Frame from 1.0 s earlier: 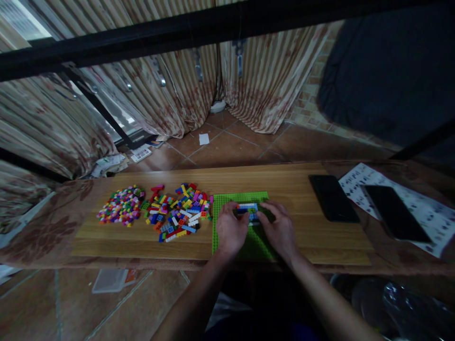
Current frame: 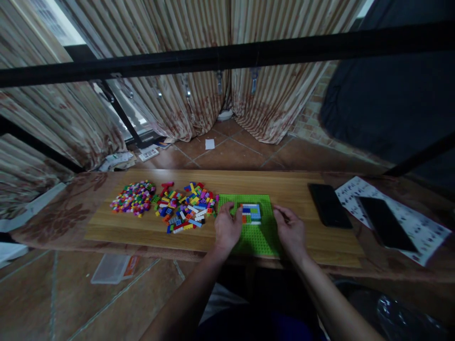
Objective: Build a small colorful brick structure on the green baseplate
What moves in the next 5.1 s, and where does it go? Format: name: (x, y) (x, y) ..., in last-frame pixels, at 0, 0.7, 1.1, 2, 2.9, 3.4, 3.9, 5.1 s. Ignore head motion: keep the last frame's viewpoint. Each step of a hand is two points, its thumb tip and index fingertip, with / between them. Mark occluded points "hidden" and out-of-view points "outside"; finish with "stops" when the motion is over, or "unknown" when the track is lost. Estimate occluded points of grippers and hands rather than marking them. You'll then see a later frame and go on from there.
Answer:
small lime green brick: hidden hidden hidden hidden (251, 221) (253, 221) (256, 243) (258, 217)
left hand: (240, 210)/(235, 206) (243, 235)/(248, 219) (242, 234)/(248, 219) (232, 236)/(238, 221) (236, 234)/(244, 219) (235, 233)/(242, 218) (254, 241)/(258, 239) (252, 235)/(257, 221)
right hand: (275, 211)/(271, 208) (256, 233)/(250, 222) (258, 236)/(250, 223) (259, 235)/(257, 229) (249, 223)/(251, 224) (255, 227)/(257, 226) (258, 251)/(255, 243) (261, 217)/(262, 218)

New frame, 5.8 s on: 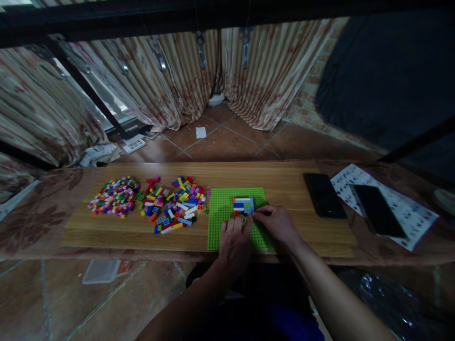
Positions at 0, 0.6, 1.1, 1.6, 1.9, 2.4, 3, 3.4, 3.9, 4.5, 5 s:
left hand: (247, 231)/(250, 217) (245, 227)/(251, 216) (193, 247)/(198, 235) (156, 250)/(159, 239) (151, 245)/(148, 232) (155, 236)/(157, 229) (163, 240)/(158, 228) (161, 233)/(159, 220) (188, 236)/(183, 222) (175, 230)/(176, 219) (189, 217)/(192, 210)
right hand: (253, 213)/(253, 214) (252, 214)/(254, 215) (260, 210)/(260, 214) (188, 240)/(185, 241) (178, 233)/(175, 229) (185, 224)/(184, 223) (201, 212)/(200, 207) (183, 223)/(175, 219) (205, 204)/(204, 198) (197, 207)/(199, 201) (200, 214)/(195, 210)

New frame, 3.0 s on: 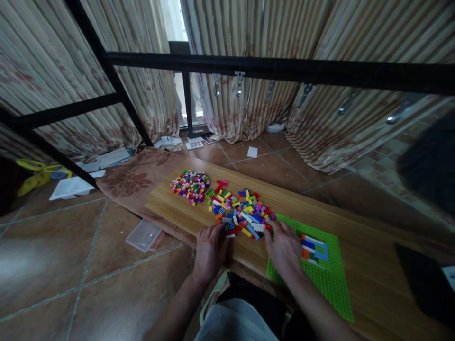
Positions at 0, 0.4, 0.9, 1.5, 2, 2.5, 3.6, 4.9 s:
small magenta brick: hidden hidden hidden hidden (263, 226) (258, 222) (273, 248) (249, 243)
small dark green brick: hidden hidden hidden hidden hidden hidden (282, 240) (264, 242)
left hand: (226, 239)/(226, 226) (226, 231)/(228, 219) (251, 248)/(252, 231) (241, 235)/(245, 225) (257, 230)/(259, 224) (256, 223)/(257, 223) (275, 238)/(268, 232) (251, 248)/(253, 242)
right hand: (268, 230)/(266, 224) (252, 233)/(245, 225) (271, 223)/(268, 216) (261, 223)/(263, 217) (265, 231)/(262, 225) (261, 226)/(256, 220) (288, 240)/(281, 238) (265, 223)/(260, 220)

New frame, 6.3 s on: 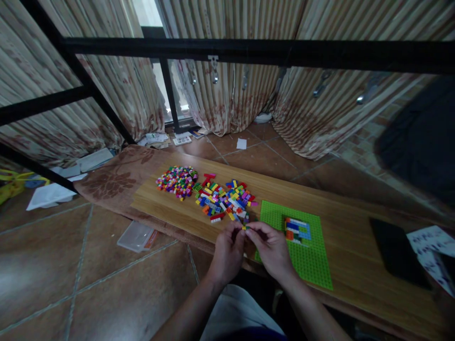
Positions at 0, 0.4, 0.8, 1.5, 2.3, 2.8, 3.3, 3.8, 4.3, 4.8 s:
small yellow brick: (244, 227) (243, 234) (241, 233) (240, 230) (309, 262) (305, 239) (304, 238) (304, 239) (304, 238) (315, 255)
left hand: (246, 231)/(248, 233) (247, 235)/(246, 239) (245, 234)/(244, 239) (242, 231)/(240, 232) (309, 261)/(303, 268) (296, 256)/(296, 239) (302, 259)/(295, 240) (309, 261)/(302, 241) (305, 263)/(301, 242) (314, 255)/(309, 268)
right hand: (247, 231)/(244, 229) (246, 235)/(243, 234) (244, 234)/(240, 234) (251, 211)/(246, 209) (308, 268)/(301, 260) (306, 243)/(300, 235) (308, 244)/(301, 235) (306, 244)/(299, 237) (308, 243)/(300, 236) (316, 263)/(309, 252)

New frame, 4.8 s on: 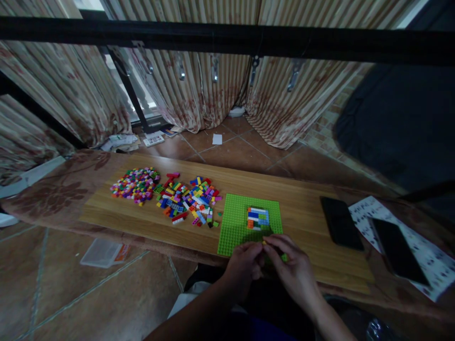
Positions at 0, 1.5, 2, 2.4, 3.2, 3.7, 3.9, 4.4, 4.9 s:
small yellow brick: (264, 242) (256, 225) (257, 225) (259, 228) stops
small red brick: hidden hidden hidden hidden (210, 184) (210, 184) (210, 184) (211, 183) (277, 210)
left hand: (264, 242)/(263, 255) (263, 249)/(261, 230) (264, 249)/(261, 230) (263, 254)/(263, 237) (186, 236)/(192, 227) (184, 230)/(187, 222) (182, 231)/(187, 223) (181, 230)/(187, 223) (190, 233)/(194, 225)
right hand: (267, 249)/(262, 240) (266, 236)/(261, 227) (266, 235)/(259, 228) (266, 237)/(259, 229) (216, 230)/(210, 226) (210, 206)/(206, 203) (215, 190)/(214, 186) (211, 184)/(205, 182) (277, 212)/(272, 207)

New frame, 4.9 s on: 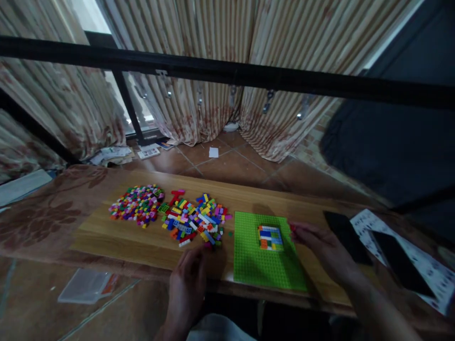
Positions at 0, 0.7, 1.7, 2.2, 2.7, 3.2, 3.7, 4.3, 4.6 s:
small red brick: (292, 228) (283, 273) (270, 243) stops
left hand: (206, 259)/(208, 248) (287, 274)/(283, 264) (261, 254)/(262, 242) (262, 258)/(266, 241) (262, 259)/(265, 241) (262, 260)/(266, 241) (261, 266)/(270, 244) (263, 264)/(269, 245) (265, 262)/(269, 245)
right hand: (294, 231)/(286, 225) (288, 283)/(281, 266) (274, 248)/(270, 242) (273, 246)/(266, 244) (274, 249)/(268, 243) (274, 248)/(266, 238) (284, 250)/(278, 239) (280, 247)/(276, 239) (280, 246)/(275, 240)

